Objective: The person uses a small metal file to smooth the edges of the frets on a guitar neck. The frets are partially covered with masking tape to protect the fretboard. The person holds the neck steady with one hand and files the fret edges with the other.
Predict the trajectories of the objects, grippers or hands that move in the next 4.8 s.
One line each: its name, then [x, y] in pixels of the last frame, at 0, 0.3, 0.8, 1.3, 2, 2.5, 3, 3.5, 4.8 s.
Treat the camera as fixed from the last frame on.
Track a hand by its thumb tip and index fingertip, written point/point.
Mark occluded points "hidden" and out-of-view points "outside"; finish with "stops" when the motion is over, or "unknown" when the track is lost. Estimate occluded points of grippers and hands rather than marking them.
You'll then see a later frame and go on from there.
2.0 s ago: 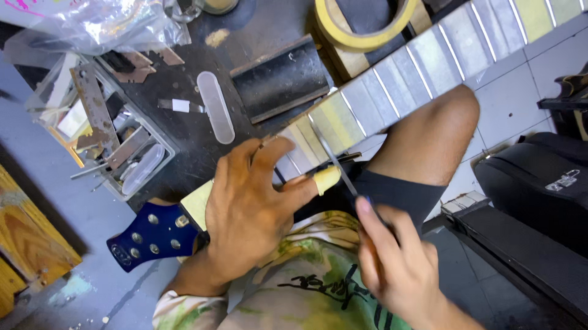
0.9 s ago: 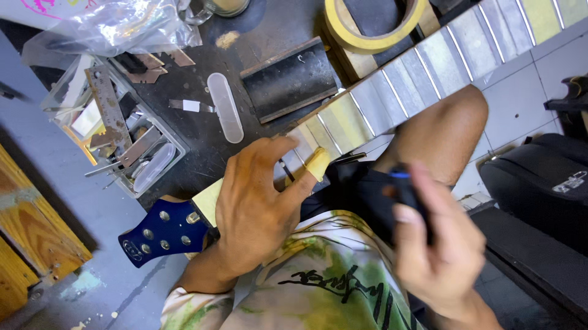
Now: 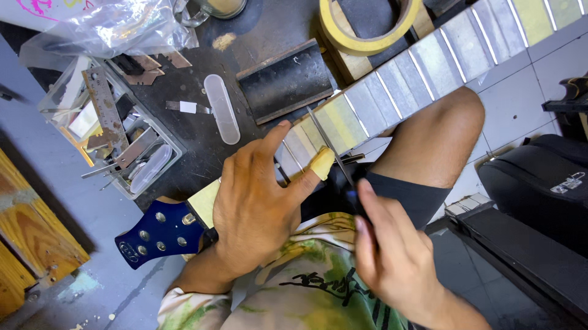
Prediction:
small metal file with black and blue handle: [349, 183] [364, 211] [335, 156] [387, 185] [365, 199] [339, 161] [352, 160] [377, 197] [345, 168]
left hand: [305, 175]/[324, 152] [315, 171]/[320, 149] [303, 169]/[320, 151] [295, 178]/[316, 153] [298, 177]/[304, 172] [301, 178]/[319, 157] [306, 176]/[309, 161] [316, 202]/[307, 194] [288, 180]/[319, 146]
right hand: [366, 225]/[367, 190] [377, 238]/[378, 205] [356, 209]/[360, 166] [406, 226]/[407, 190] [383, 244]/[382, 200] [364, 217]/[358, 177] [374, 207]/[373, 160] [399, 239]/[396, 198] [372, 218]/[368, 174]

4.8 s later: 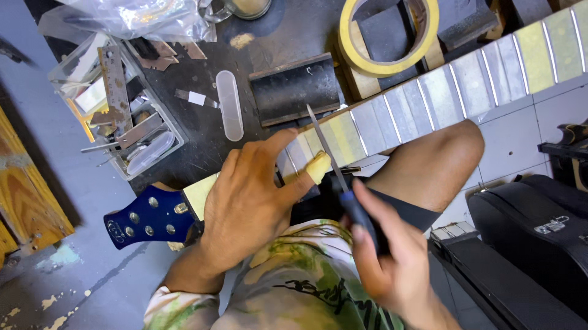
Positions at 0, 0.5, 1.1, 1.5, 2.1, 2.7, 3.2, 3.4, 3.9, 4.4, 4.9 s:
small metal file with black and blue handle: [343, 184] [356, 179] [343, 185] [351, 206] [361, 235] [340, 184] [376, 196] [373, 202] [355, 207] [349, 209] [361, 223]
left hand: [286, 187]/[321, 161] [299, 181]/[304, 172] [292, 188]/[323, 163] [297, 183]/[321, 159] [299, 183]/[315, 174] [296, 182]/[316, 165] [307, 177]/[315, 158] [324, 180]/[301, 129] [297, 188]/[297, 185] [289, 191]/[313, 176] [293, 192]/[305, 184]
right hand: [361, 237]/[363, 194] [369, 225]/[368, 182] [362, 233]/[357, 193] [367, 242]/[365, 205] [372, 271]/[368, 234] [363, 231]/[357, 190] [385, 242]/[390, 201] [380, 250]/[386, 206] [367, 258]/[377, 215] [362, 247]/[363, 208] [377, 264]/[374, 224]

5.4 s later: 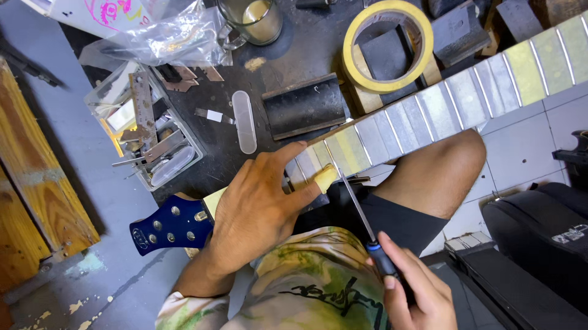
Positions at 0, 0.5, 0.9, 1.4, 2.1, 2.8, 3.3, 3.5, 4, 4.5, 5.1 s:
small metal file with black and blue handle: [370, 236] [362, 207] [358, 218] [344, 187] [371, 192] [340, 181] [341, 180] [359, 195] [338, 177] [341, 183] [366, 234]
left hand: [295, 196]/[319, 179] [304, 196]/[312, 189] [297, 200]/[319, 186] [306, 193]/[318, 182] [308, 191]/[310, 182] [310, 188]/[317, 177] [311, 189]/[317, 180] [310, 191]/[311, 185] [311, 191]/[311, 178] [314, 190]/[310, 180] [308, 194]/[314, 191]
right hand: [386, 269]/[377, 229] [381, 251]/[380, 208] [375, 254]/[371, 215] [364, 235]/[359, 192] [388, 235]/[385, 192] [360, 231]/[353, 187] [358, 227]/[354, 182] [375, 240]/[371, 196] [353, 227]/[350, 182] [358, 229]/[354, 183] [374, 270]/[374, 232]

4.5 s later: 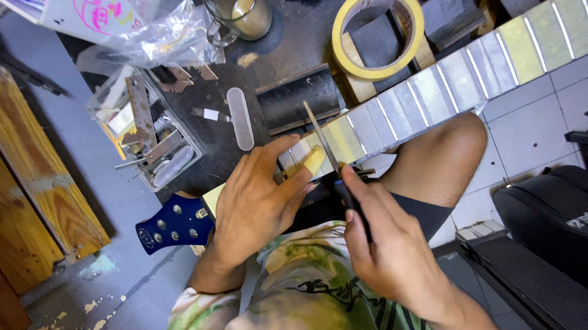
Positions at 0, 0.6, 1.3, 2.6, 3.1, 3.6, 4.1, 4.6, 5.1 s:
small metal file with black and blue handle: [336, 173] [365, 224] [357, 190] [362, 196] [340, 178] [339, 173] [355, 176] [357, 208] [351, 198]
left hand: [310, 182]/[305, 172] [304, 186]/[310, 183] [306, 184]/[308, 172] [306, 184]/[308, 183] [303, 186]/[317, 172] [304, 184]/[319, 170] [304, 183]/[312, 176] [297, 189]/[316, 174] [299, 182]/[326, 162]
right hand: [355, 218]/[349, 173] [375, 259]/[373, 222] [368, 224]/[366, 188] [374, 233]/[374, 199] [355, 228]/[349, 191] [355, 226]/[350, 188] [363, 214]/[367, 175] [368, 246]/[371, 210] [365, 242]/[363, 201]

